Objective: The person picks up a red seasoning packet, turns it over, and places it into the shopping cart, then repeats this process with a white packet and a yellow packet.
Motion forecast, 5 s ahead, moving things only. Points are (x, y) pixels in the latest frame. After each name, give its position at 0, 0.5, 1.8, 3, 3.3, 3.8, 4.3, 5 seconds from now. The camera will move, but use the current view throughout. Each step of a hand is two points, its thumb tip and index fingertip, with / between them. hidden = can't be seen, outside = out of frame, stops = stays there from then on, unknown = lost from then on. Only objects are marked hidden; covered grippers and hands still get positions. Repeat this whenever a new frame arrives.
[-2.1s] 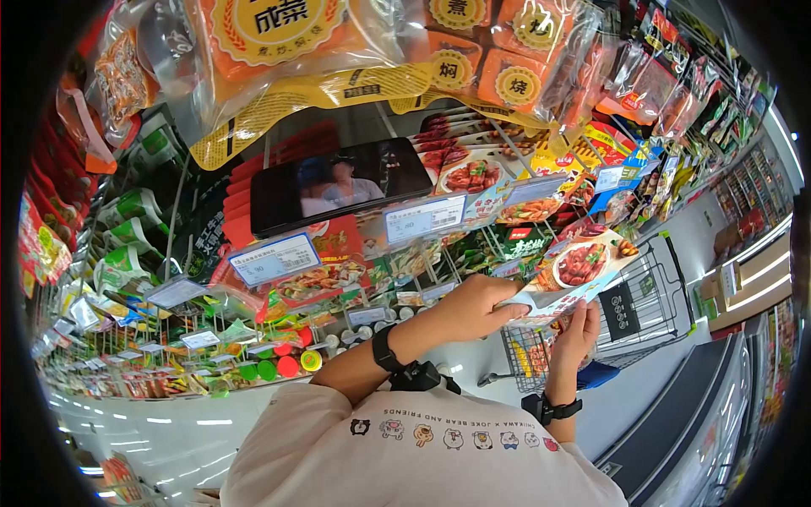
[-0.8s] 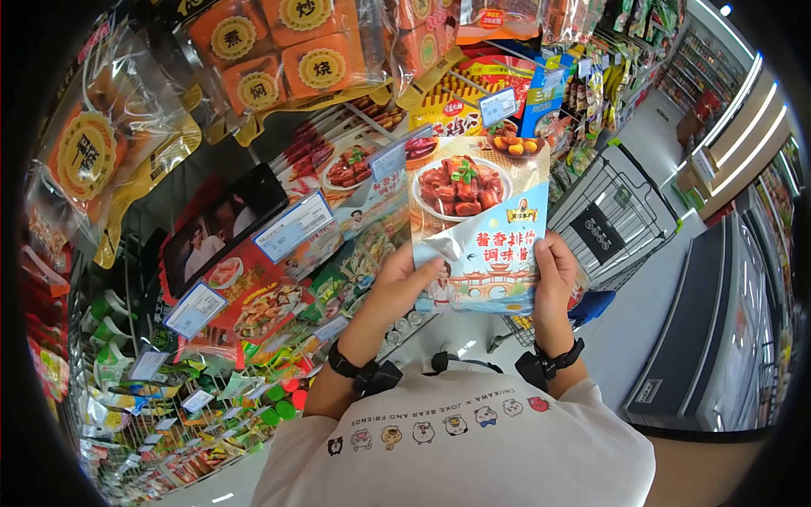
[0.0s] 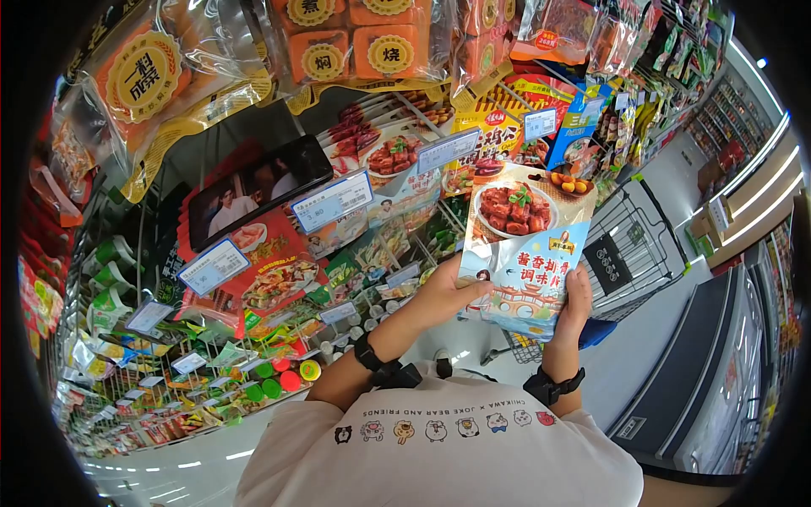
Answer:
light blue and white pork rib sauce packet: (525, 250) (516, 249) (443, 316) (422, 264) (438, 222) (440, 185) (430, 173) (429, 160)
left hand: (490, 286)/(491, 264) (484, 290)/(483, 267) (406, 284)/(417, 261) (395, 247)/(405, 232) (401, 203)/(409, 201) (416, 184)/(422, 183) (402, 163)/(406, 162) (402, 150)/(403, 148)
right hand: (571, 271)/(561, 271) (558, 271)/(546, 261) (418, 319)/(400, 339) (466, 263)/(456, 277) (477, 221)/(469, 238) (474, 173)/(466, 163) (459, 159)/(452, 158) (457, 142)/(447, 151)

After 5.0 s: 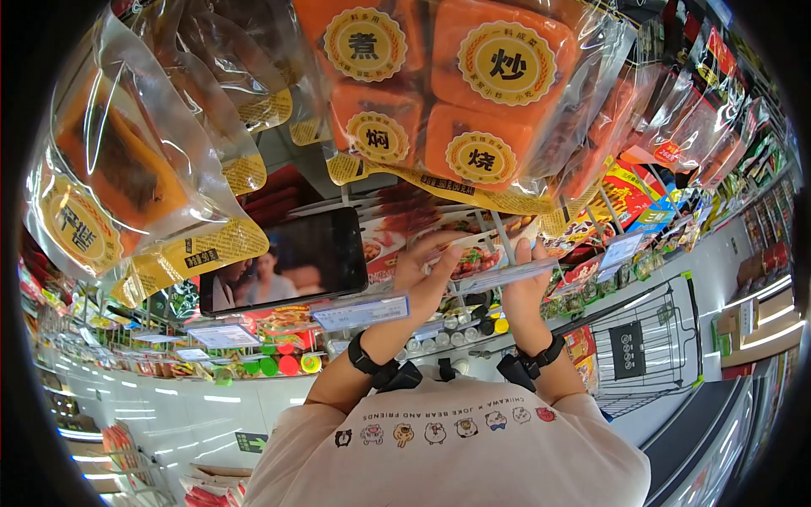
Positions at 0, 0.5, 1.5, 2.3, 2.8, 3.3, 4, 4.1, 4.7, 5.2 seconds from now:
light blue and white pork rib sauce packet: (488, 257) (477, 249) (468, 251) (458, 238) (457, 230) (458, 229) (456, 244) stops
left hand: (460, 247)/(463, 238) (441, 252)/(427, 225) (425, 275)/(423, 238) (436, 274)/(419, 221) (435, 275)/(424, 227) (437, 285)/(432, 241) (429, 346)/(434, 319) (437, 365)/(448, 345) (513, 414)/(511, 407) (564, 407)/(565, 403)
right hand: (526, 242)/(511, 243) (522, 230)/(507, 245) (452, 277)/(506, 238) (438, 259)/(486, 217) (437, 246)/(485, 206) (440, 254)/(487, 214) (440, 325)/(471, 300) (443, 345)/(472, 318) (509, 401)/(512, 384) (571, 420)/(575, 412)

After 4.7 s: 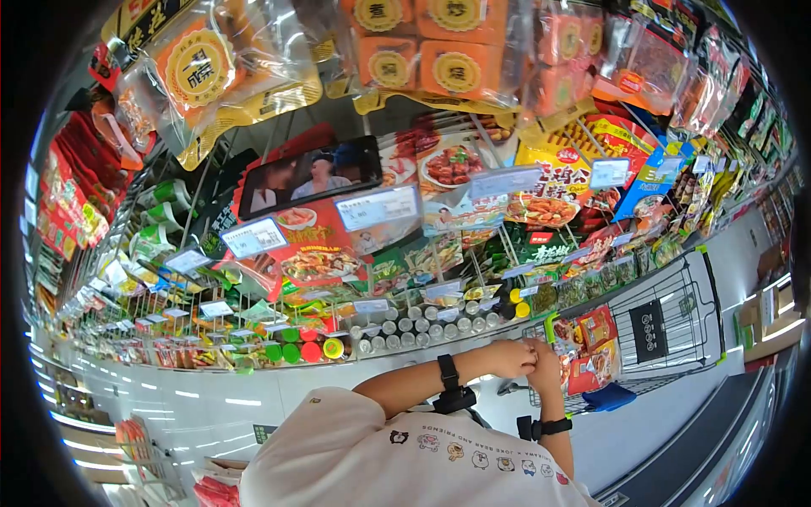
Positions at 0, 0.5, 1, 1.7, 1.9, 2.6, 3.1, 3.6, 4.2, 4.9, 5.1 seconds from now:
yellow chicken seasoning packet: (559, 368) (559, 368) (559, 368) (558, 362) (564, 356) (617, 340) (641, 380) (651, 392) (587, 306) (569, 311) (564, 322)
left hand: (530, 371)/(528, 366) (584, 373)/(584, 369) (573, 342)/(572, 335) (568, 380)/(557, 363) (577, 366)/(567, 344) (622, 341)/(625, 332) (613, 409)/(627, 397) (592, 421)/(610, 411) (502, 376)/(516, 339) (486, 365)/(505, 327) (481, 367)/(506, 328)
right hand: (525, 358)/(528, 340) (592, 389)/(596, 381) (593, 372)/(593, 374) (560, 377)/(561, 379) (569, 370)/(565, 373) (602, 364)/(596, 364) (611, 368)/(603, 364) (614, 382)/(610, 377) (584, 376)/(590, 366) (575, 401)/(573, 390) (590, 413)/(582, 381)

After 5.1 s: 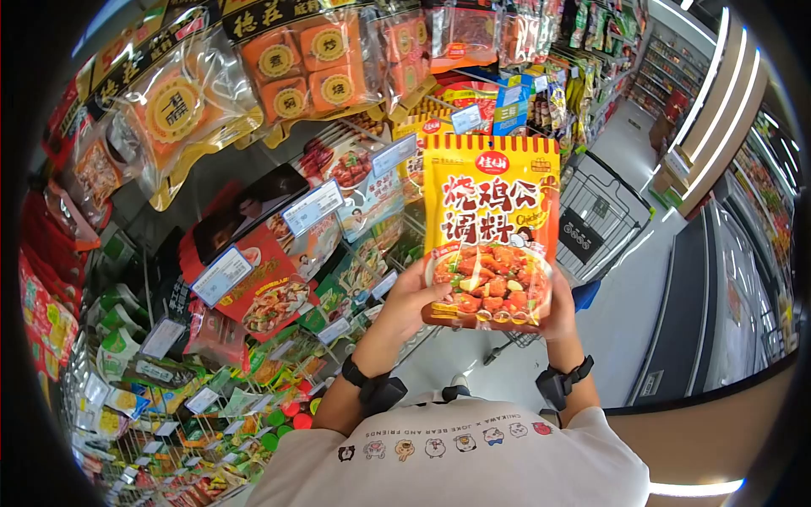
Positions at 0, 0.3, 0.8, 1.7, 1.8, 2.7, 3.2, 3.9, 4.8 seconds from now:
yellow chicken seasoning packet: (490, 233) (513, 265) (488, 247) (478, 239) (478, 238) (489, 298) (456, 319) (426, 263) (452, 171)
left hand: (450, 288)/(450, 254) (468, 300)/(488, 296) (456, 290)/(466, 286) (449, 280)/(451, 253) (450, 281)/(452, 253) (456, 310)/(476, 301) (424, 331)/(441, 336) (402, 276)/(402, 270) (442, 185)/(436, 180)
right hand: (555, 271)/(532, 257) (517, 271)/(483, 262) (533, 264)/(522, 244) (535, 255)/(518, 250) (536, 256)/(518, 251) (460, 263)/(425, 263) (458, 282)/(449, 282) (454, 236)/(450, 232) (472, 144)/(466, 141)

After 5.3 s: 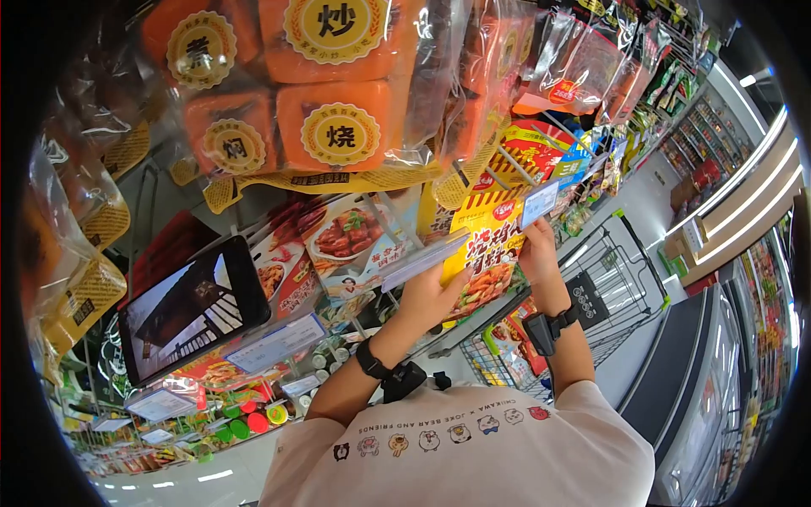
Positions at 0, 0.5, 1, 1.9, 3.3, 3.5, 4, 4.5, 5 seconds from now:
yellow chicken seasoning packet: (484, 251) (485, 247) (476, 240) (460, 224) (463, 217) (461, 220) (449, 209) stops
left hand: (466, 268)/(458, 255) (469, 269)/(462, 251) (464, 261)/(455, 245) (454, 275)/(438, 242) (433, 260)/(431, 262) (435, 272)/(437, 273) (451, 309)/(456, 310) (524, 380)/(522, 382) (536, 347)/(533, 351)
right hand: (521, 218)/(517, 210) (520, 218)/(514, 207) (515, 210)/(515, 194) (494, 179)/(492, 172) (472, 199)/(476, 200) (474, 207)/(475, 211) (490, 305)/(494, 299) (493, 428)/(500, 422) (559, 373)/(554, 375)

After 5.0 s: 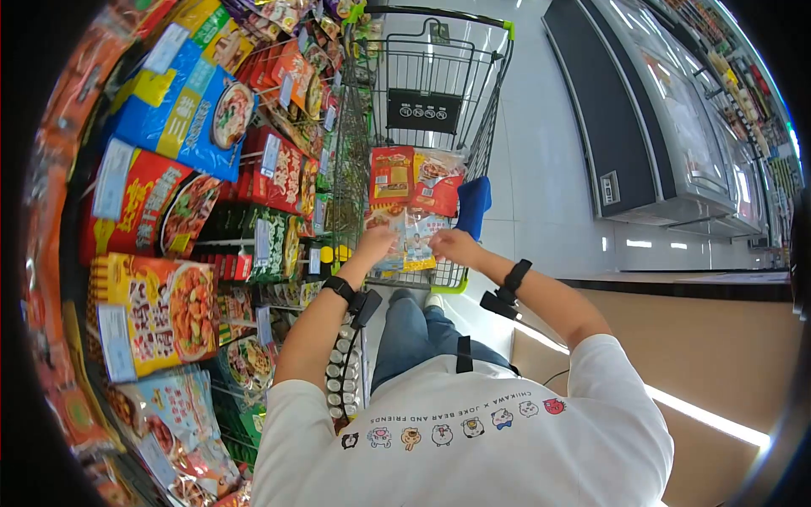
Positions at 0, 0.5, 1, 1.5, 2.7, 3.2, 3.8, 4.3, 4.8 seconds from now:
red and white seasoning packet: (436, 184) (436, 184) (438, 185) (431, 186) (409, 242) (409, 242) (409, 242) (409, 242) hidden
red seasoning packet with gold panel: (390, 175) (390, 175) (390, 175) (390, 175) (390, 175) (391, 173) (395, 175) (407, 205) (405, 242)
left hand: (393, 236)/(395, 239) (397, 193)/(392, 196) (416, 199)/(409, 192) (410, 194)/(400, 195) (392, 192)/(385, 190) (388, 184)/(370, 177) (394, 181)/(381, 181) (394, 199)/(399, 198) (388, 250)/(382, 249)
right hand: (434, 246)/(434, 249) (428, 182)/(432, 190) (442, 181)/(456, 191) (435, 177)/(439, 184) (426, 199)/(430, 203) (423, 176)/(431, 178) (414, 173)/(415, 178) (416, 226)/(418, 228) (418, 272)/(418, 264)

